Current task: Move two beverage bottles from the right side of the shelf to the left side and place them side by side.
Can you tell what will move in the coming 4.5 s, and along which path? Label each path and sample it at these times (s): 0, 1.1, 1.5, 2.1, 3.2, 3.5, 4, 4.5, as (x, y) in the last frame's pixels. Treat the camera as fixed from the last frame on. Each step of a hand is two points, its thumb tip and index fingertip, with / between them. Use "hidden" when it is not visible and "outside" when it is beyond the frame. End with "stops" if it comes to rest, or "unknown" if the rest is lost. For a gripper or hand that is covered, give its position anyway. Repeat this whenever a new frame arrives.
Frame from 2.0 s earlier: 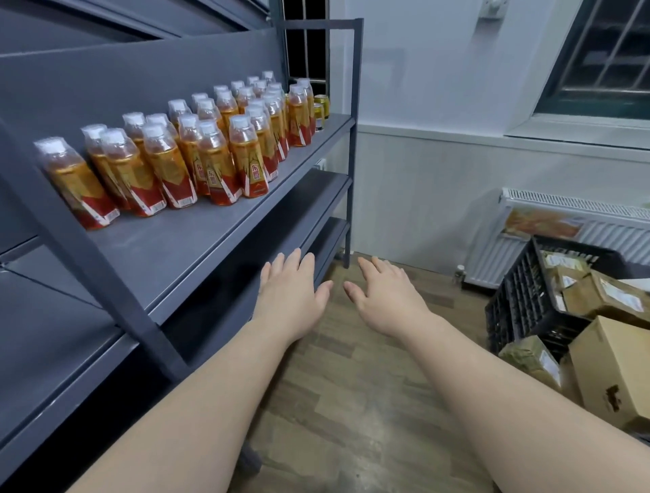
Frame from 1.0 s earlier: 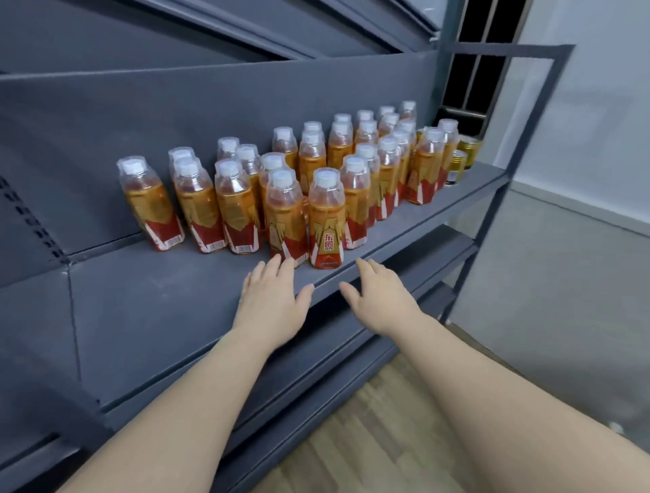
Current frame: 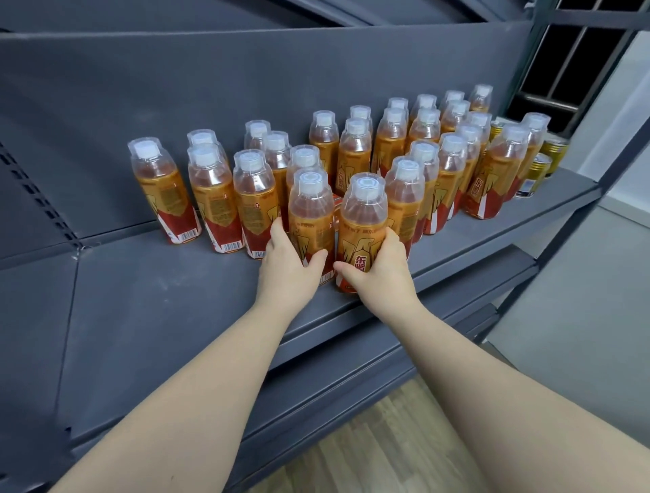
orange drink bottle with clear cap: (312, 226) (302, 232) (272, 252) (196, 400) hidden hidden hidden hidden
orange drink bottle with clear cap: (362, 232) (360, 237) (334, 254) (283, 371) hidden hidden hidden hidden
left hand: (322, 249)/(278, 214) (318, 257)/(279, 216) (292, 276)/(246, 232) (237, 422)/(161, 384) unknown
right hand: (333, 262)/(379, 225) (336, 254)/(370, 229) (307, 276)/(342, 248) (256, 404)/(289, 351) unknown

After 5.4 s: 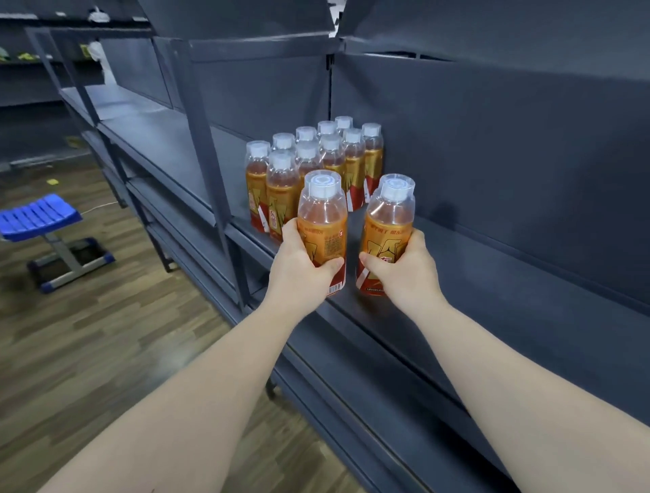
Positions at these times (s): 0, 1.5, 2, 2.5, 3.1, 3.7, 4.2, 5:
orange drink bottle with clear cap: (323, 231) (390, 182) (395, 178) (396, 178) (402, 177) (406, 175) (406, 176) (404, 185)
orange drink bottle with clear cap: (386, 234) (433, 196) (434, 193) stops
left hand: (342, 255)/(303, 214) (395, 200)/(378, 173) (400, 200)/(382, 171) (399, 206)/(377, 177) (403, 204)/(383, 177) (407, 203)/(386, 176) stops
right hand: (361, 250)/(393, 230) (408, 202)/(441, 197) (407, 201)/(444, 194) (408, 206)/(442, 198) (414, 205)/(446, 199) (414, 206)/(449, 199) (414, 206)/(447, 200) (415, 205)/(456, 198)

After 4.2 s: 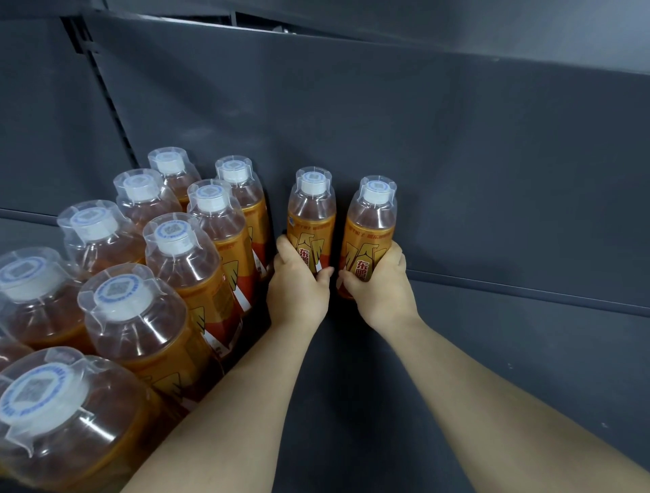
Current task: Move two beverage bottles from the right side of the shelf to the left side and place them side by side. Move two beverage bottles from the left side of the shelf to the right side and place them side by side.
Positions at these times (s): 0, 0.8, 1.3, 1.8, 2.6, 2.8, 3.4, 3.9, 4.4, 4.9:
orange drink bottle with clear cap: (311, 222) (313, 238) (313, 238) (313, 238) (313, 238) hidden hidden hidden hidden hidden
left hand: (329, 264)/(281, 232) (341, 272)/(293, 237) (379, 356)/(341, 303) (509, 477)/(446, 391) outside outside unknown
right hand: (343, 268)/(379, 243) (361, 280)/(404, 248) (406, 362)/(422, 308) outside/(534, 408) outside outside unknown

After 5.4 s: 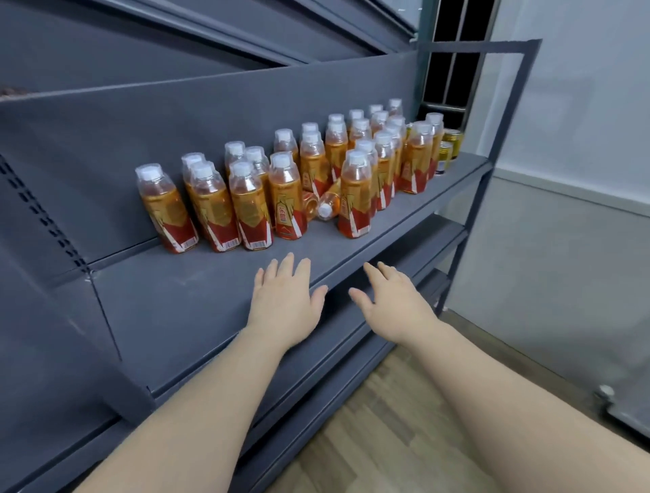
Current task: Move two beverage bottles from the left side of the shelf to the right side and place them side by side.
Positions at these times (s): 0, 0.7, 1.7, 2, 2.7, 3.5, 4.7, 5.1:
orange drink bottle with clear cap: (251, 206) (251, 206) (250, 200) (248, 199) (245, 208) (221, 271) outside hidden
orange drink bottle with clear cap: (287, 196) (287, 196) (287, 195) (286, 196) (287, 202) (272, 245) outside outside
left hand: (322, 283)/(303, 255) (272, 229)/(252, 215) (273, 209)/(225, 206) (270, 210)/(227, 206) (266, 216)/(225, 214) (250, 274)/(199, 278) outside unknown
right hand: (353, 287)/(368, 259) (297, 229)/(309, 206) (276, 210)/(294, 188) (277, 212)/(293, 191) (278, 218)/(291, 195) (263, 268)/(275, 235) outside/(98, 479) outside

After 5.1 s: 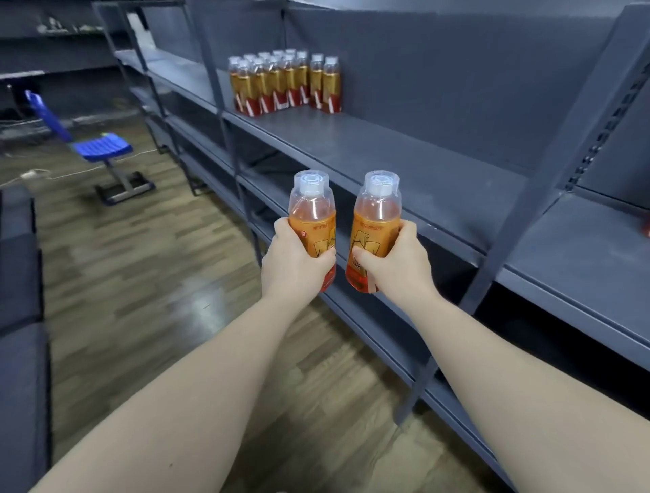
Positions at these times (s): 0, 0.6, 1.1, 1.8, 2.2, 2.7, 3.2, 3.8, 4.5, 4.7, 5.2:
orange drink bottle with clear cap: (313, 228) (230, 180) (226, 150) (220, 117) (220, 97) (255, 86) (278, 82) (294, 79) (300, 80) stops
orange drink bottle with clear cap: (374, 231) (275, 182) (262, 154) (254, 119) (255, 103) (283, 94) (305, 88) (312, 86) stops
left hand: (334, 244)/(300, 230) (254, 196)/(226, 184) (246, 168)/(222, 157) (235, 131)/(215, 122) (236, 111)/(218, 103) (265, 98)/(252, 89) (288, 95)/(276, 86) (301, 92)/(294, 84) (306, 96)/(301, 82) stops
right hand: (354, 247)/(385, 226) (264, 197)/(289, 179) (251, 168)/(272, 154) (247, 132)/(263, 119) (248, 113)/(266, 103) (277, 103)/(294, 95) (299, 96)/(316, 90) (306, 96)/(325, 89) stops

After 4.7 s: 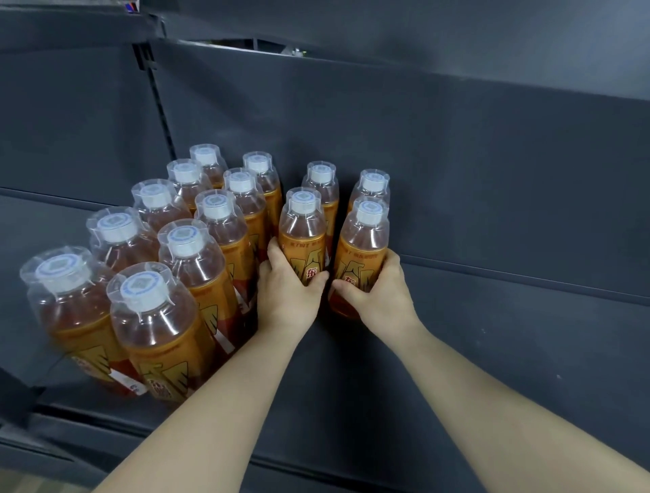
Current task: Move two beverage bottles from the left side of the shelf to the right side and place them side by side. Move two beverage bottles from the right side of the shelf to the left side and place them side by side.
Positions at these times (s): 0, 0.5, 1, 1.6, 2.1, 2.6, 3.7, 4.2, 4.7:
orange drink bottle with clear cap: (303, 242) (303, 238) (303, 235) (307, 231) (307, 230) (307, 232) (319, 250) (319, 250) hidden
orange drink bottle with clear cap: (360, 256) (363, 253) (362, 251) (360, 245) (361, 244) (361, 244) (397, 279) stops
left hand: (327, 269)/(275, 234) (315, 275)/(279, 239) (320, 271)/(280, 237) (320, 269)/(289, 234) (328, 268)/(291, 238) (328, 269)/(294, 238) (442, 370)/(403, 316) outside/(589, 398) outside
right hand: (333, 280)/(373, 247) (340, 276)/(374, 246) (334, 276)/(377, 249) (334, 270)/(375, 245) (333, 271)/(373, 247) (332, 269)/(374, 249) (464, 381)/(474, 335) outside outside

